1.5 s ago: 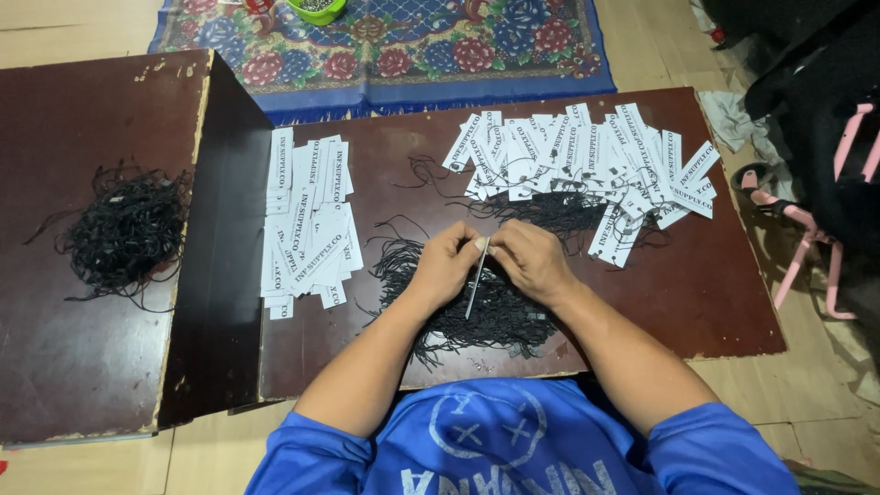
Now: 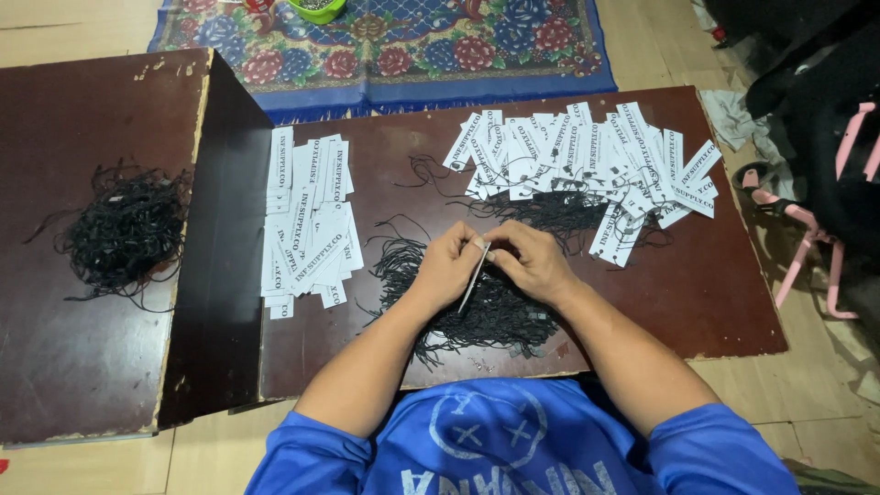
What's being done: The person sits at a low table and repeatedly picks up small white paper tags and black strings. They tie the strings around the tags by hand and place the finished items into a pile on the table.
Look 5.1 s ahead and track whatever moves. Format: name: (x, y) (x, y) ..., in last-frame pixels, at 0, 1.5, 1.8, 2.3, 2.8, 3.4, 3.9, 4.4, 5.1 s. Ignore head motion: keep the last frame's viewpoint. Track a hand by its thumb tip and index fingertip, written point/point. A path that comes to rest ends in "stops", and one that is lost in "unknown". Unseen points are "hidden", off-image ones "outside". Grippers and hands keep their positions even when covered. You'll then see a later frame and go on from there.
white paper tag: (473, 278) (490, 211) (484, 211) (491, 206) (491, 198) (588, 141) (588, 155) stops
black string: (488, 252) (495, 251) (488, 244) (475, 237) (485, 243) (546, 200) hidden hidden hidden
left hand: (476, 240)/(477, 250) (487, 253)/(484, 252) (474, 236)/(475, 243) (450, 222)/(449, 229) (452, 221)/(446, 228) (455, 222)/(453, 217) (445, 216)/(446, 212) (443, 217)/(446, 209) (489, 248)/(488, 227)
right hand: (490, 247)/(483, 240) (504, 231)/(505, 238) (504, 231)/(503, 236) (504, 231)/(501, 229) (519, 226)/(513, 220) (560, 195)/(570, 169) (590, 183)/(598, 165) (497, 243)/(494, 240) (493, 238)/(500, 240)

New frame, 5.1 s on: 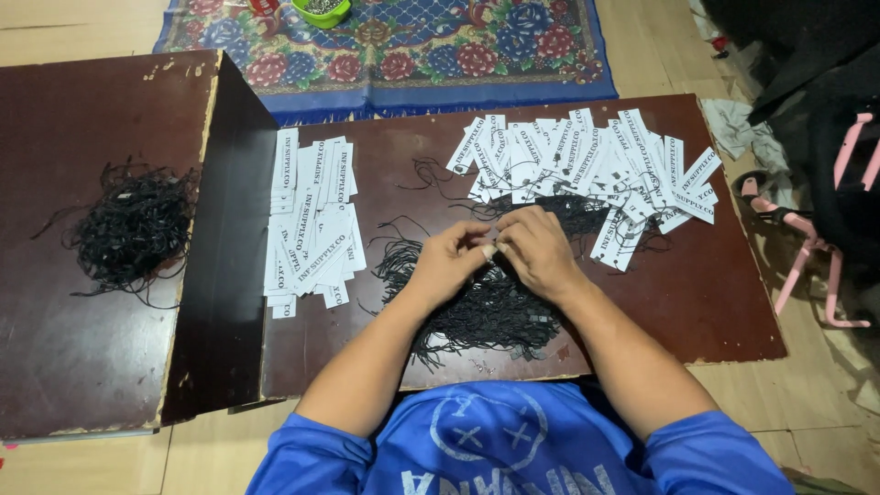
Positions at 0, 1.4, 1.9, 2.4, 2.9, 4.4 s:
left hand: (492, 251)/(490, 229) (488, 251)/(488, 248) (478, 248)/(475, 247) (483, 256)/(481, 254) (471, 239)/(471, 232) (407, 217)/(404, 212)
right hand: (495, 241)/(502, 243) (492, 252)/(484, 249) (502, 252)/(501, 244) (521, 232)/(515, 235) (504, 243)/(503, 238) (493, 250)/(494, 255)

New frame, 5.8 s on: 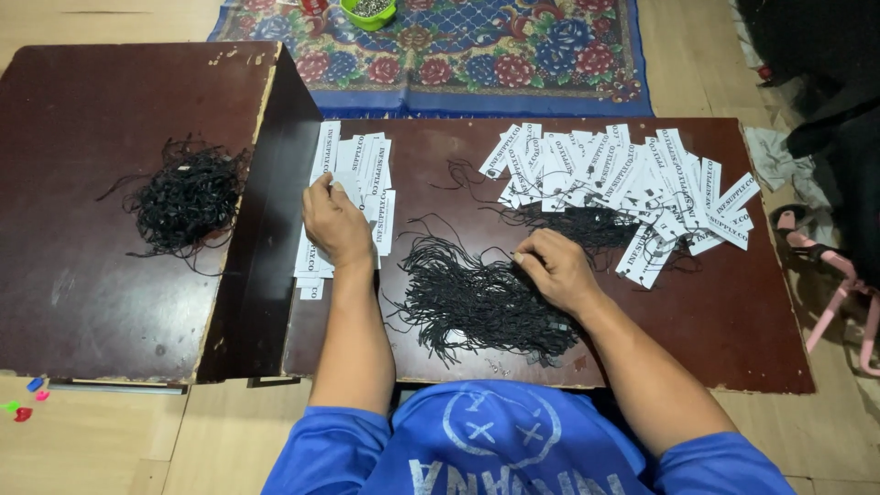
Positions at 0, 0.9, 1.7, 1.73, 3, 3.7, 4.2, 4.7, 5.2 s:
white paper tag: (346, 197) (397, 204) (488, 258) (488, 258) (503, 273) (504, 277) (503, 277) stops
left hand: (334, 188)/(332, 179) (390, 193)/(387, 183) (496, 240)/(504, 230) (497, 241)/(505, 232) (514, 255)/(521, 237) (521, 257)/(524, 238) (513, 255)/(519, 241) (511, 258)/(513, 246) (512, 261)/(510, 252)

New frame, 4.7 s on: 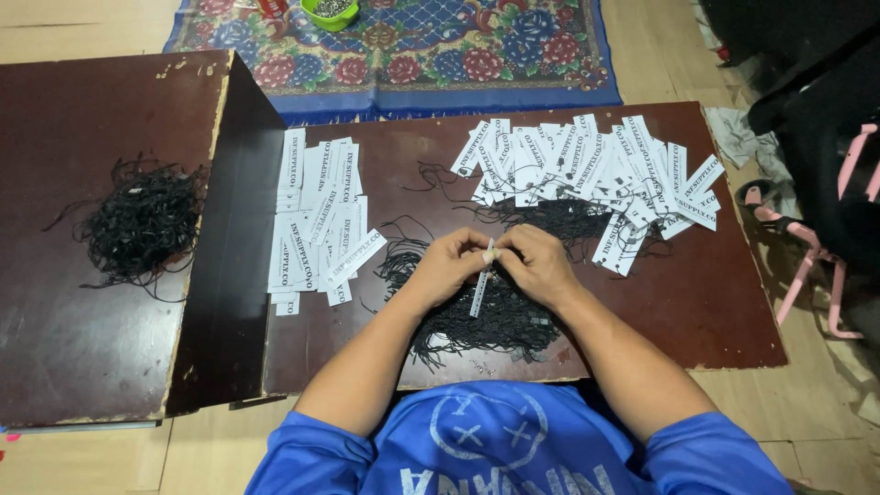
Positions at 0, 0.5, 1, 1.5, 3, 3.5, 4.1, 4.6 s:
white paper tag: (481, 281) (485, 282) (481, 284) (483, 287) (465, 282) (472, 244) (490, 230) (524, 191)
black string: (494, 254) (493, 254) (490, 252) (490, 256) (487, 259) (475, 252) (492, 252) (493, 226)
left hand: (489, 255)/(490, 244) (490, 258)/(487, 249) (485, 247)/(487, 250) (486, 253)/(487, 254) (479, 249)/(481, 256) (448, 222)/(449, 225) (482, 255)/(478, 253) (454, 230)/(451, 237)
right hand: (497, 250)/(497, 253) (497, 248)/(498, 253) (495, 251)/(497, 256) (496, 255)/(497, 262) (490, 260)/(491, 256) (498, 256)/(500, 256) (506, 242)/(510, 248) (532, 216)/(529, 222)

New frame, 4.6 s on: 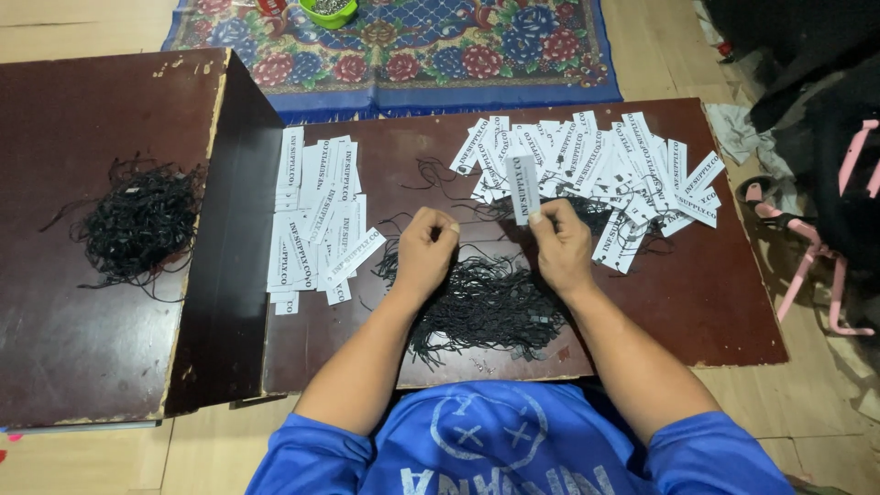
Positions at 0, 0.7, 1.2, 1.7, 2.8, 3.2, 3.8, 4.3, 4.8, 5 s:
white paper tag: (524, 188) (550, 166) (615, 140) (599, 156) stops
black string: (492, 224) (507, 216) (555, 203) hidden hidden hidden hidden hidden hidden hidden
black string: hidden hidden hidden hidden hidden (492, 253) (496, 248) (502, 238) (497, 252) (494, 265)
left hand: (453, 228)/(450, 235) (450, 222)/(447, 231) (446, 220)/(444, 221) (457, 229)/(459, 223) (468, 246)/(467, 242) (461, 237)/(462, 235) (494, 269)/(491, 253) (484, 253)/(481, 251) (500, 275)/(498, 249) (509, 284)/(504, 268)
right hand: (532, 214)/(529, 220) (560, 205)/(563, 200) (574, 192)/(584, 168) (522, 222)/(517, 214) (507, 247)/(508, 244) (498, 258)/(503, 254) (502, 240)/(495, 237) (523, 226)/(526, 219) (498, 248)/(505, 243) (491, 264)/(501, 260)

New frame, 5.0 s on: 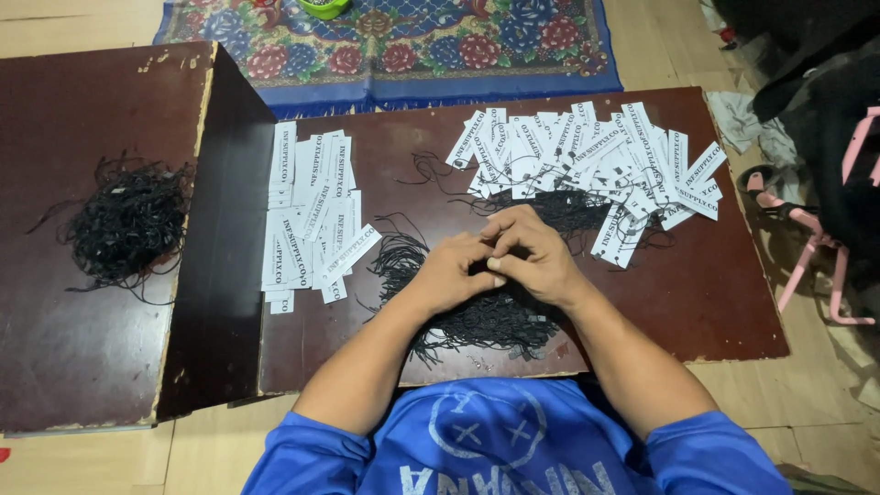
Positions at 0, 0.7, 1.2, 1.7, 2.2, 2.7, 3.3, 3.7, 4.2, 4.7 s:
white paper tag: (351, 254) (351, 254) (351, 254) (351, 254) (351, 254) (352, 250) (341, 241) (329, 239) (294, 238) (343, 218)
black string: (491, 261) (486, 202) (475, 202) (481, 243) (488, 248) (483, 246) (487, 241) stops
left hand: (505, 281)/(501, 264) (417, 200)/(424, 208) (403, 193)/(415, 212) (468, 230)/(458, 234) (489, 247)/(477, 256) (366, 228)/(346, 223) (365, 240)/(342, 225) (361, 237)/(350, 229) (312, 209)/(295, 181) (331, 200)/(317, 192)
right hand: (487, 261)/(498, 257) (555, 201)/(557, 197) (543, 208)/(542, 203) (492, 249)/(495, 237) (484, 253)/(487, 253) (491, 239)/(492, 242) stops

